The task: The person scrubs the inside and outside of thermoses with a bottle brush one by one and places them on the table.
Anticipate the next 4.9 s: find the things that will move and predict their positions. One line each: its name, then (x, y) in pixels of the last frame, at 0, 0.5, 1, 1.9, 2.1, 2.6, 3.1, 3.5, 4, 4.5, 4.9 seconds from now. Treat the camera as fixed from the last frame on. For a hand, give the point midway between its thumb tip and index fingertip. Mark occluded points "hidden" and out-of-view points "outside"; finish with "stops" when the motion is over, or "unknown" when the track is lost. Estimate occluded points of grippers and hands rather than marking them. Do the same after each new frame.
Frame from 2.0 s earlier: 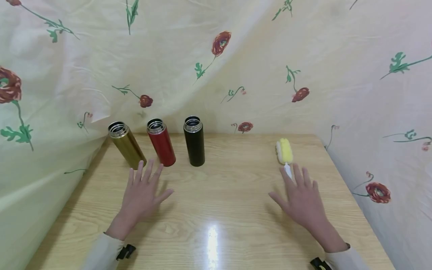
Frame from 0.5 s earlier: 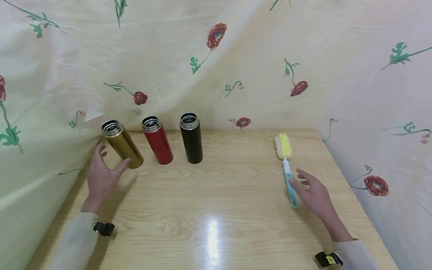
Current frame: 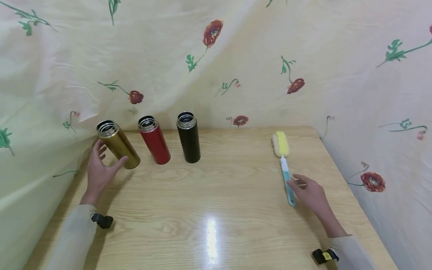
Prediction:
gold thermos: (119, 145) (119, 145) (119, 145) (119, 145) (119, 145) (119, 144) (120, 148) (120, 153) (133, 163) (151, 165) (163, 165)
bottle brush with yellow sponge and blue handle: (285, 167) (284, 166) (281, 165) (289, 158) (293, 156) (301, 156) (311, 155) (316, 151) (320, 146) (319, 142) (318, 134)
left hand: (121, 147) (124, 145) (125, 145) (123, 147) (123, 146) (123, 145) (124, 148) (125, 153) (139, 163) (155, 166) (167, 169)
right hand: (298, 178) (296, 183) (298, 183) (316, 169) (322, 164) (336, 156) (349, 149) (355, 144) (357, 136) (359, 129) (363, 117)

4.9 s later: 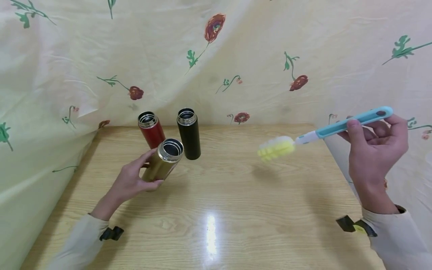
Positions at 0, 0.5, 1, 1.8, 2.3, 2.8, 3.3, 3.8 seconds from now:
gold thermos: (163, 163) (175, 166) (182, 167) (186, 172) (188, 175) (192, 175) stops
bottle brush with yellow sponge and blue handle: (323, 133) (315, 124) (300, 115) (272, 114) (267, 118) (265, 121) (261, 124) (259, 127)
left hand: (167, 167) (178, 170) (185, 171) (192, 172) (194, 174) (198, 174) (200, 176) (201, 176)
right hand: (368, 116) (365, 104) (355, 90) (324, 87) (315, 88) (309, 92) (301, 95) (298, 100)

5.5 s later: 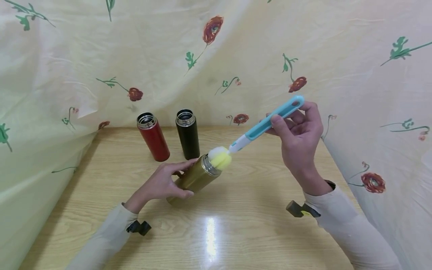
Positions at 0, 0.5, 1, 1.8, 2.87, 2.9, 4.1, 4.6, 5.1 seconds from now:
bottle brush with yellow sponge and blue handle: (250, 137) (246, 139) (241, 142) (235, 147) (227, 153) (226, 153) (232, 150) stops
right hand: (286, 112) (283, 116) (276, 120) (267, 127) (246, 142) (246, 142) (263, 131) (267, 129) (266, 128)

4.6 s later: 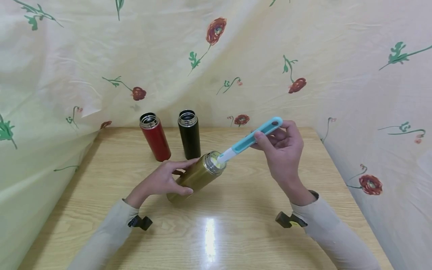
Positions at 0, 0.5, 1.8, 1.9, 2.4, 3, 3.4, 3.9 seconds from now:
gold thermos: (197, 176) (197, 177) (205, 171) (205, 171) (204, 172) (200, 174) (199, 174) (197, 180)
right hand: (268, 130) (267, 129) (252, 142) (253, 142) (256, 141) (267, 136) (269, 136) (263, 137)

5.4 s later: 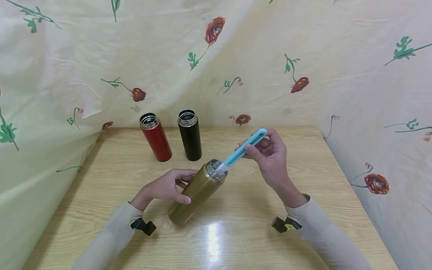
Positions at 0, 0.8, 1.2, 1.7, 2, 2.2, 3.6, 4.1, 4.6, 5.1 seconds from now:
gold thermos: (198, 191) (199, 187) (199, 185) (200, 183) (200, 182) (201, 182) (196, 186) (194, 185) stops
bottle brush with yellow sponge and blue handle: (231, 160) (235, 157) (233, 157) (229, 156) (230, 156) (229, 156) (233, 156) (234, 154) (237, 153) (243, 148)
right hand: (257, 142) (265, 138) (260, 141) (249, 146) (249, 145) (249, 145) (263, 137) (266, 136) (271, 133) (278, 128)

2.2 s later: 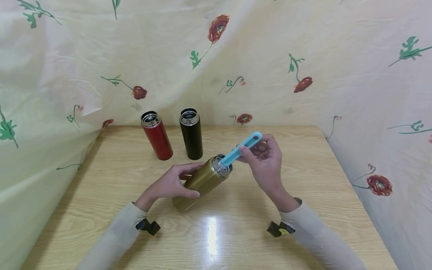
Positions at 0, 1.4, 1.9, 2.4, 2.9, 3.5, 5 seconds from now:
gold thermos: (203, 182) (198, 186) (196, 185) (195, 184) (193, 183) (193, 182) (189, 181)
bottle brush with yellow sponge and blue handle: (232, 156) (236, 156) (237, 154) (241, 153) (247, 148) (250, 146) hidden
left hand: (209, 178) (206, 182) (203, 181) (203, 180) (201, 180) (201, 179) (197, 179)
right hand: (252, 145) (267, 138) (270, 136) (275, 134) (283, 128) (288, 127) unknown

